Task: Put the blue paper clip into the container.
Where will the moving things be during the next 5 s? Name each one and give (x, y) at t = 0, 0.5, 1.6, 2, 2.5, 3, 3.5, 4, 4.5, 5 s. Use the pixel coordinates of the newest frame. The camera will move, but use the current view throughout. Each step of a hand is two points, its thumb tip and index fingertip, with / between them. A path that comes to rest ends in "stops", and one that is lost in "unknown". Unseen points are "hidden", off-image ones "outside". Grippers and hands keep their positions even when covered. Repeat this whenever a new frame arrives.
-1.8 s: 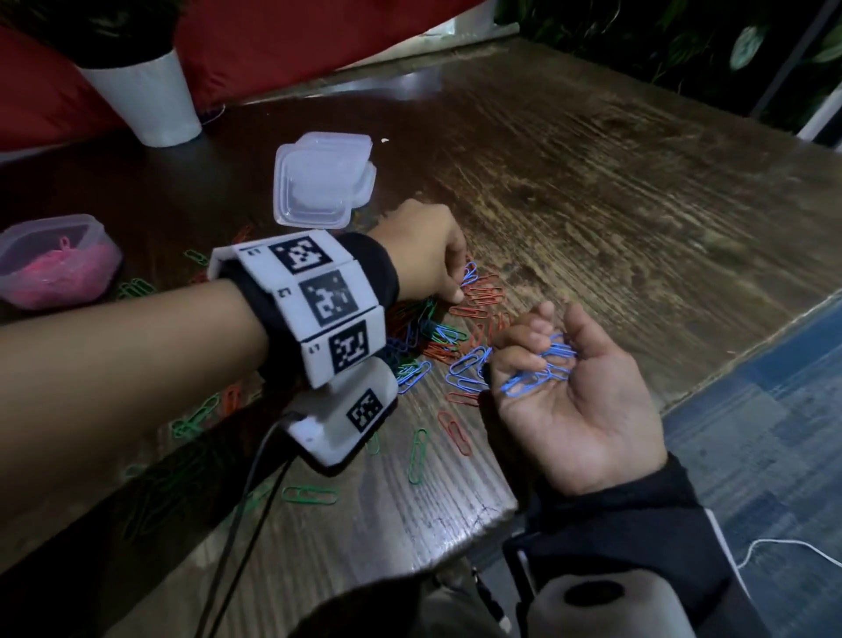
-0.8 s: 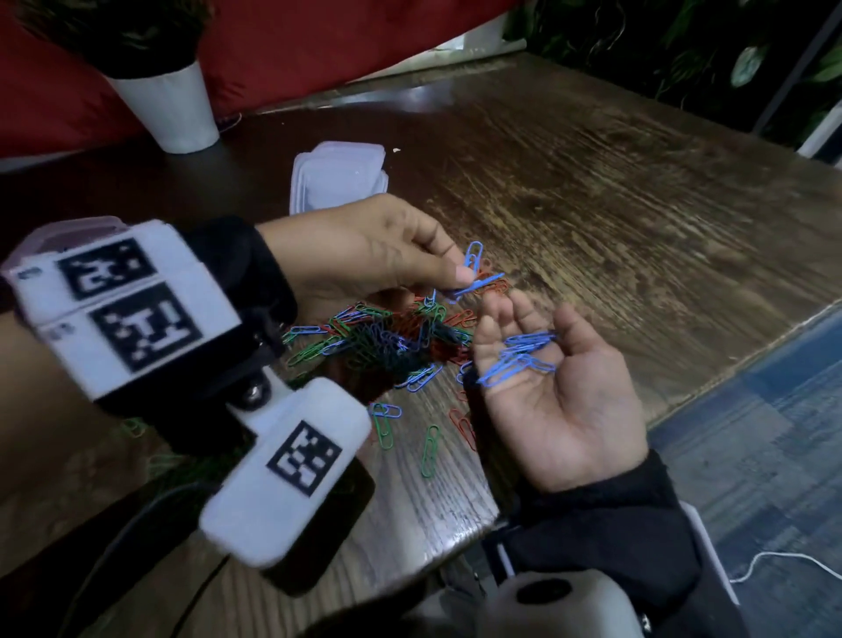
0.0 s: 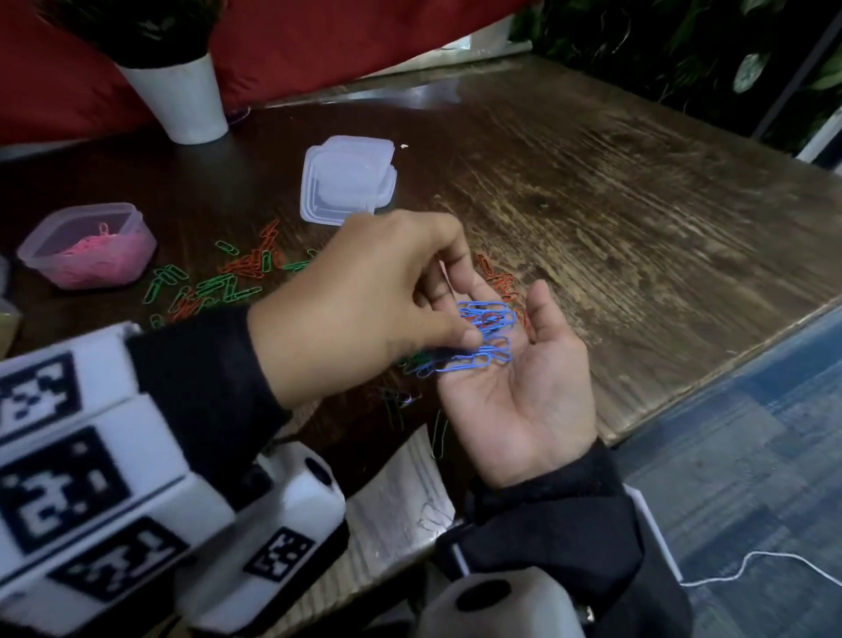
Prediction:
bunch of blue paper clips: (479, 338) (484, 337) (555, 340) (558, 352) (557, 354) (585, 357) (538, 349) (651, 344) (662, 346) (646, 347)
blue paper clip: hidden hidden (445, 266) (458, 262) (436, 286) (455, 299) (552, 290) hidden hidden hidden
small cluster of blue paper clips: hidden hidden (486, 362) (486, 362) (486, 362) (486, 362) (486, 362) (486, 362) (496, 383) (487, 374)
left hand: (478, 348)/(467, 302) (466, 278)/(439, 248) (405, 297)/(413, 304) (464, 260)/(448, 250) (444, 266)/(420, 271) (464, 291)/(443, 285) (553, 303)/(543, 301) (528, 315)/(521, 308) (490, 378)/(495, 367) (482, 361)/(475, 365)
right hand: (527, 273)/(442, 253) (529, 281)/(468, 262) (558, 285)/(556, 282) (550, 309)/(558, 311) (546, 310)/(557, 314) (577, 315)/(587, 320) (543, 300)/(536, 309) (656, 304)/(649, 322) (675, 302)/(661, 322) (661, 304)/(644, 322)

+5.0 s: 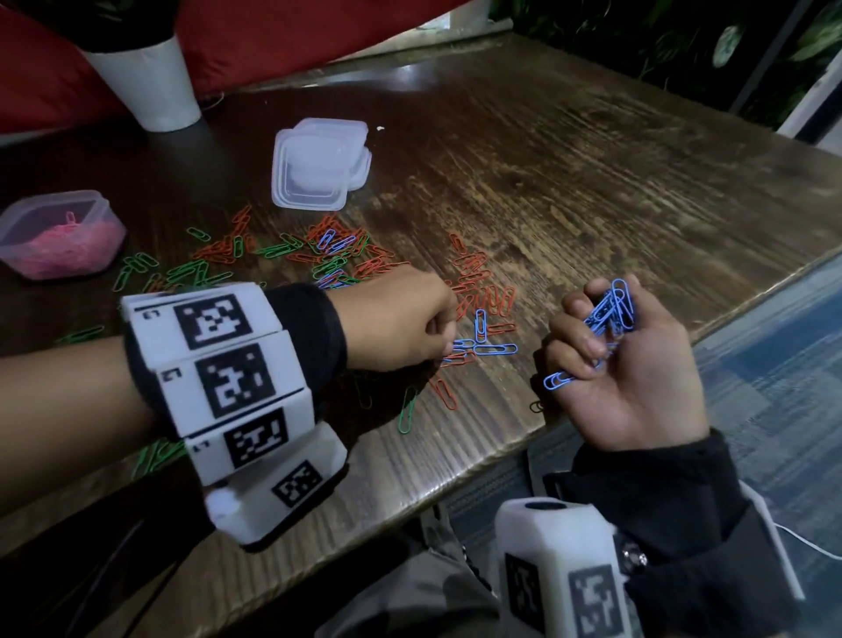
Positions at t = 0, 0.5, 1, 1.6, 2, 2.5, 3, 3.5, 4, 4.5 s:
bunch of blue paper clips: (608, 316) (616, 321) (602, 325) (476, 314) (532, 315) (614, 319) (621, 319) (634, 320) (630, 321) (621, 320)
small cluster of blue paper clips: (458, 350) (452, 351) (447, 320) hidden hidden hidden hidden hidden hidden hidden
blue paper clip: (495, 349) (495, 349) (495, 349) (495, 349) (495, 349) (495, 349) (507, 347) (503, 332) (500, 330) (494, 334)
left hand: (453, 337)/(447, 342) (445, 347)/(452, 337) (446, 320)/(424, 331) (478, 301)/(465, 311) (498, 264)/(471, 280) (507, 317)/(470, 311) (502, 366)/(502, 353) (503, 342)/(489, 324) (499, 288)/(490, 301) (497, 341)/(492, 318)
right hand: (622, 273)/(605, 291) (632, 279)/(613, 296) (619, 282)/(598, 299) (495, 266)/(464, 277) (547, 271)/(529, 284) (636, 271)/(616, 284) (641, 276)/(621, 285) (655, 276)/(635, 287) (647, 275)/(627, 287) (642, 277)/(622, 289)

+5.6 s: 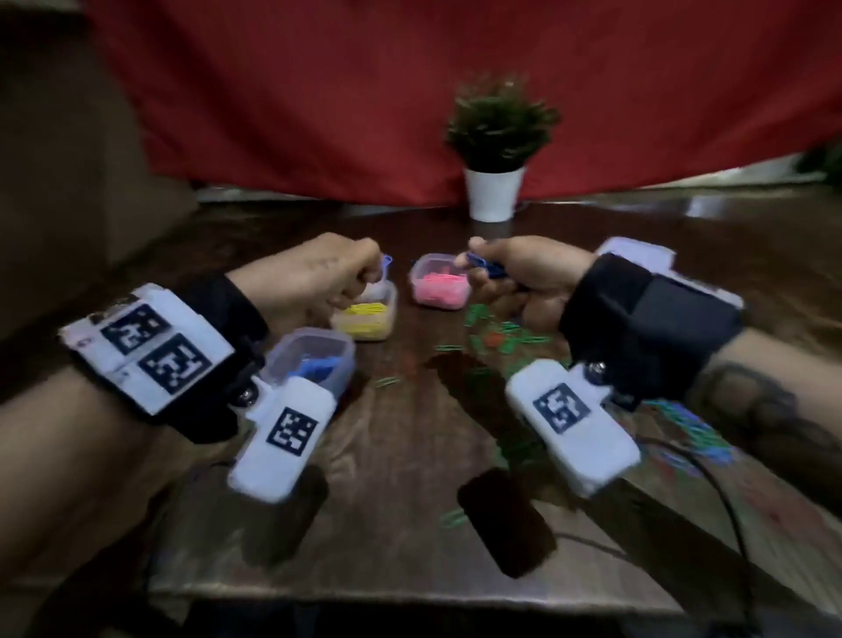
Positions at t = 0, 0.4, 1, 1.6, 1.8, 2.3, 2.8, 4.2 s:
pair of blue paper clips: (636, 341) (636, 341) (636, 341) (636, 341) (636, 341) (636, 341) (672, 330) (606, 362)
left hand: (383, 259)/(368, 276) (327, 375)/(304, 367) (279, 394)/(280, 326) (301, 407)/(303, 312) (408, 387)/(390, 320) (558, 372)/(544, 366) (628, 353)/(626, 343) (526, 388)/(533, 379)
right hand: (468, 239)/(463, 263) (316, 323)/(325, 333) (287, 321)/(290, 324) (688, 294)/(687, 300) (739, 339)/(711, 338) (640, 347)/(626, 335) (674, 344)/(678, 337) (610, 358)/(599, 354)

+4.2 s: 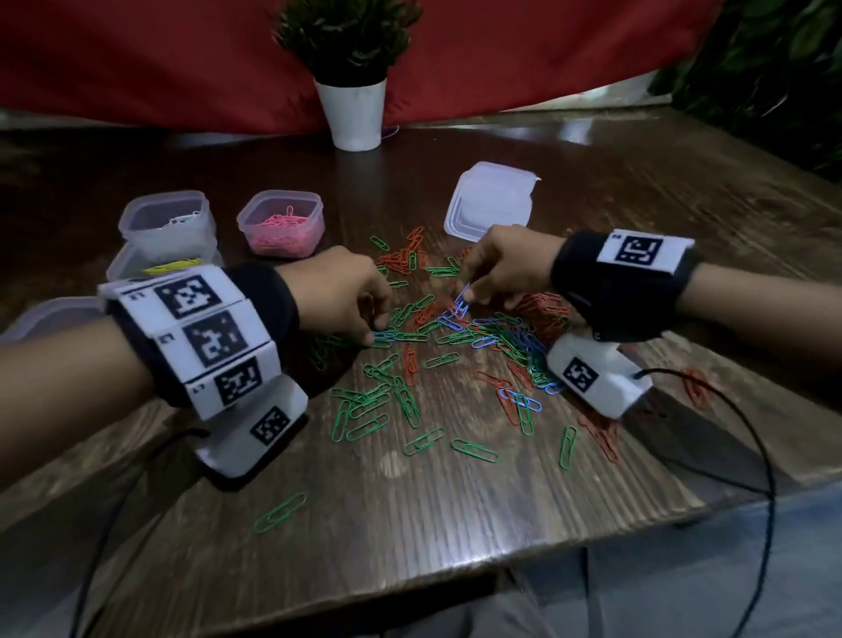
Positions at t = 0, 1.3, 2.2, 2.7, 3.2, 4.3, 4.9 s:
pair of blue paper clips: (462, 301) (414, 252) hidden hidden hidden hidden hidden
blue paper clip: (383, 337) (130, 296) hidden hidden hidden hidden hidden
handful of blue paper clips: hidden hidden hidden hidden hidden (486, 330) (457, 353)
left hand: (377, 342)/(384, 331) (139, 309)/(137, 302) (132, 313)/(129, 270) (443, 319)/(465, 311) (463, 303)/(480, 309) (464, 348)/(468, 326) (439, 363)/(449, 360)
right hand: (466, 296)/(456, 293) (433, 261)/(426, 268) (414, 250)/(390, 264) (517, 331)/(511, 316) (541, 270)/(541, 265) (526, 353)/(543, 347) (467, 323)/(496, 328)

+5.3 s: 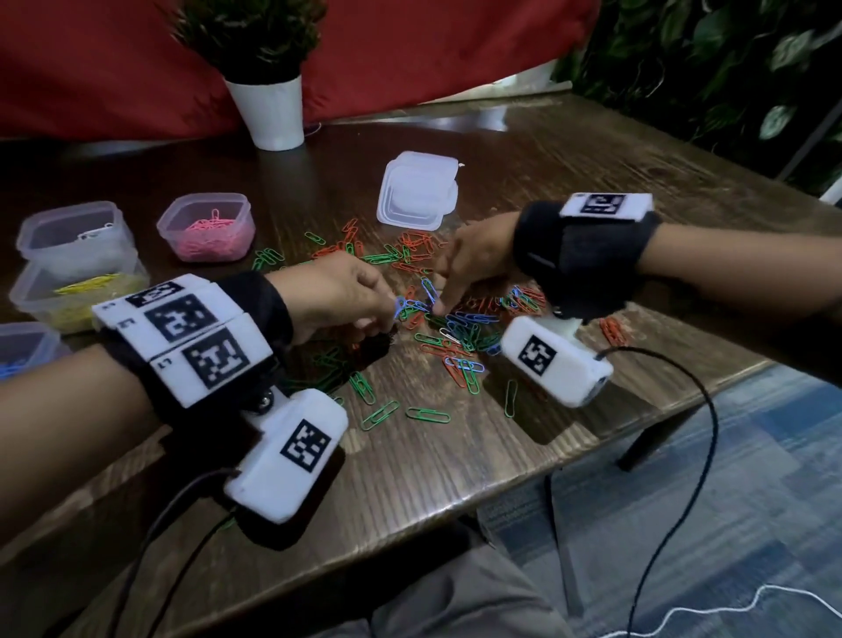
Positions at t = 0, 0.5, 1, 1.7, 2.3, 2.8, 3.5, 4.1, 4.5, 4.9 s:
handful of blue paper clips: (399, 308) (392, 286) (351, 285) (374, 299) (338, 294) (325, 302) (313, 294) (346, 304) (433, 269) (426, 283)
left hand: (386, 319)/(392, 317) (403, 252)/(415, 248) (368, 249)/(352, 263) (372, 260)/(391, 256) (353, 263)/(343, 266) (328, 266)/(319, 262) (309, 259)/(317, 246) (358, 228)/(345, 270) (442, 315)/(451, 297) (436, 328)/(434, 316)
right hand: (438, 317)/(448, 301) (346, 268)/(376, 263) (477, 327)/(469, 309) (474, 304)/(485, 291) (456, 206)/(454, 201) (438, 303)/(437, 300) (417, 290)/(418, 288) (524, 219)/(519, 216) (484, 291)/(503, 287) (453, 302)/(461, 292)

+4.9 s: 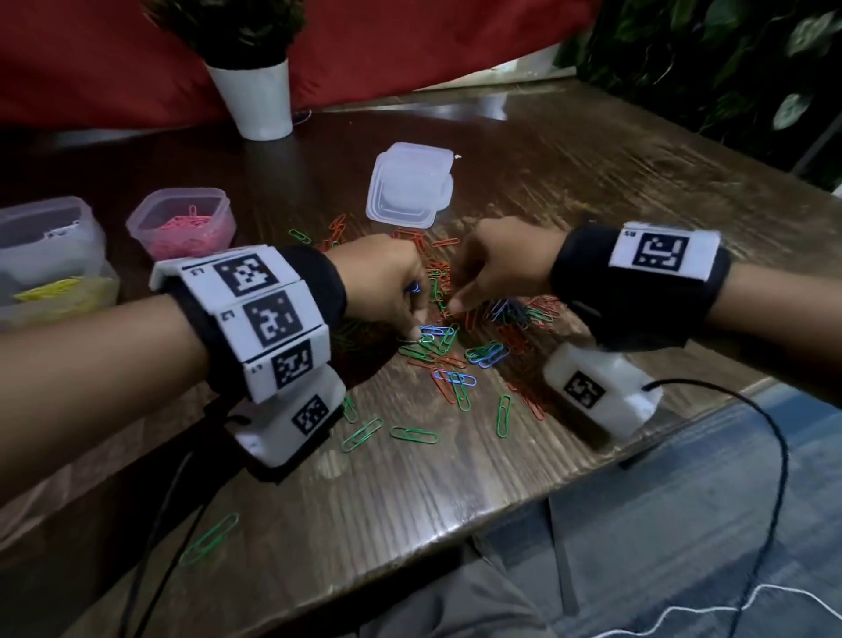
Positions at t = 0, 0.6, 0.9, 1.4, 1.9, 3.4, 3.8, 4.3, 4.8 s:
handful of blue paper clips: (414, 287) (381, 289) (381, 279) (345, 290) (355, 327) (471, 330) (432, 288) (482, 273) (440, 247)
left hand: (425, 335)/(423, 322) (395, 340)/(388, 330) (400, 319)/(395, 316) (349, 353)/(366, 338) (369, 362)/(356, 365) (479, 389)/(469, 373) (457, 281)/(448, 284) (509, 304)/(480, 307) (461, 275)/(451, 284)
right hand: (444, 308)/(453, 296) (414, 327)/(413, 317) (402, 328)/(406, 324) (460, 297)/(468, 308) (494, 364)/(490, 351) (558, 250)/(544, 268) (498, 317)/(521, 309) (548, 269)/(565, 279) (492, 331)/(518, 325)

